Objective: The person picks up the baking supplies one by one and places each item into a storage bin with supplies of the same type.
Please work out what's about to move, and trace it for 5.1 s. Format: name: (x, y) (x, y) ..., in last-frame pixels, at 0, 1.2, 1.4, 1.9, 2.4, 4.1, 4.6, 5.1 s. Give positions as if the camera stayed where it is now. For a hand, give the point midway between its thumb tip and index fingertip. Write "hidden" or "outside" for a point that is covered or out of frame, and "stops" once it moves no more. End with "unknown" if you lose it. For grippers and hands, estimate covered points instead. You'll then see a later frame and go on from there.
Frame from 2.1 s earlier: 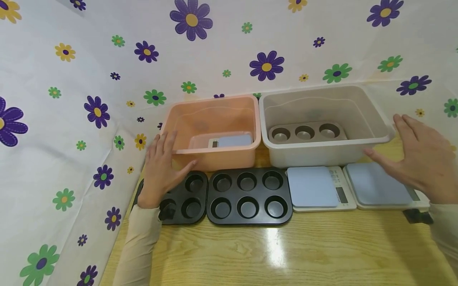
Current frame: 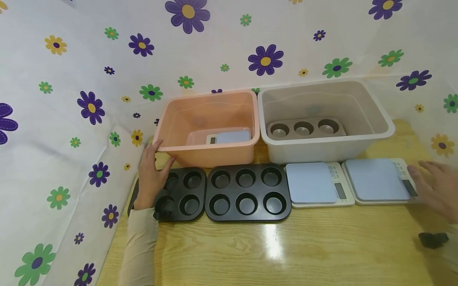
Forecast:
right hand: (416, 162) (397, 178) stops

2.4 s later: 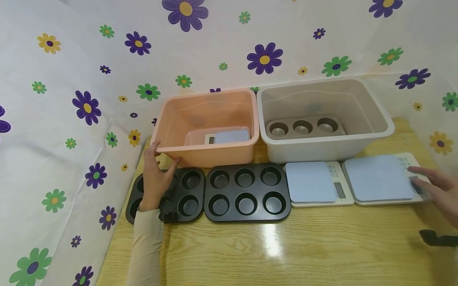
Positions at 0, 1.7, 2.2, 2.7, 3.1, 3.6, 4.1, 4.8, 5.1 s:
white kitchen scale with pale blue platform: hidden hidden hidden hidden (354, 137) (314, 122) (277, 115) (241, 110) (230, 110)

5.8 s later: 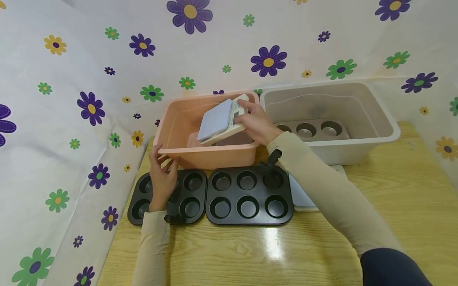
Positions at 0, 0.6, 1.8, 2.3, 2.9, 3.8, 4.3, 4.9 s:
white kitchen scale with pale blue platform: (224, 120) (223, 128) (226, 136) stops
right hand: (237, 111) (233, 120) (273, 99) (285, 105) (304, 115) (320, 157) (328, 167) (338, 174)

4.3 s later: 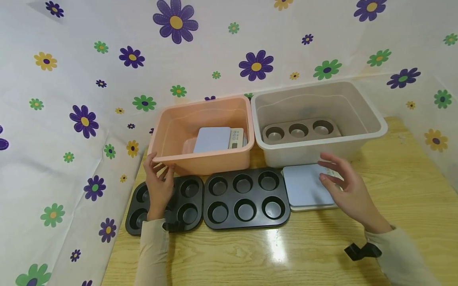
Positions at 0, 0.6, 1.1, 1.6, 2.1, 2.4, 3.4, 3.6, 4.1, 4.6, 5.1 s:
right hand: (319, 165) (329, 172) (331, 174) (331, 178) (332, 183) (332, 184) (327, 188) (329, 187) (334, 181) (341, 185) (348, 182)

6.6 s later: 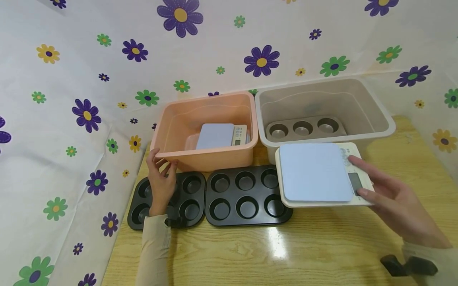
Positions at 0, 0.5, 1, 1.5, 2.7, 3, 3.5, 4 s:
white kitchen scale with pale blue platform: (324, 174) (307, 158) (288, 140) (267, 127) (221, 115) (218, 116) (217, 122) (218, 127)
right hand: (352, 174) (335, 159) (315, 141) (291, 126) (242, 111) (236, 112) (231, 116) (229, 119)

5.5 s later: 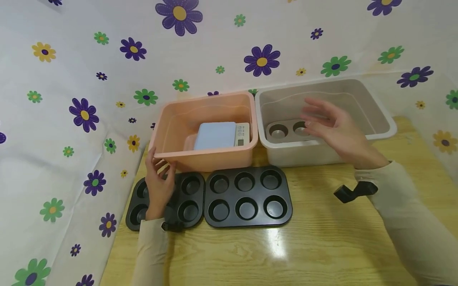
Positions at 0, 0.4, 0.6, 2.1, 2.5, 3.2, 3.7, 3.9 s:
left hand: (169, 155) (161, 157) (154, 160) (132, 192) (135, 200) stops
right hand: (303, 112) (323, 109) (333, 110) (396, 115) (397, 122) (379, 138) (370, 138) (370, 139)

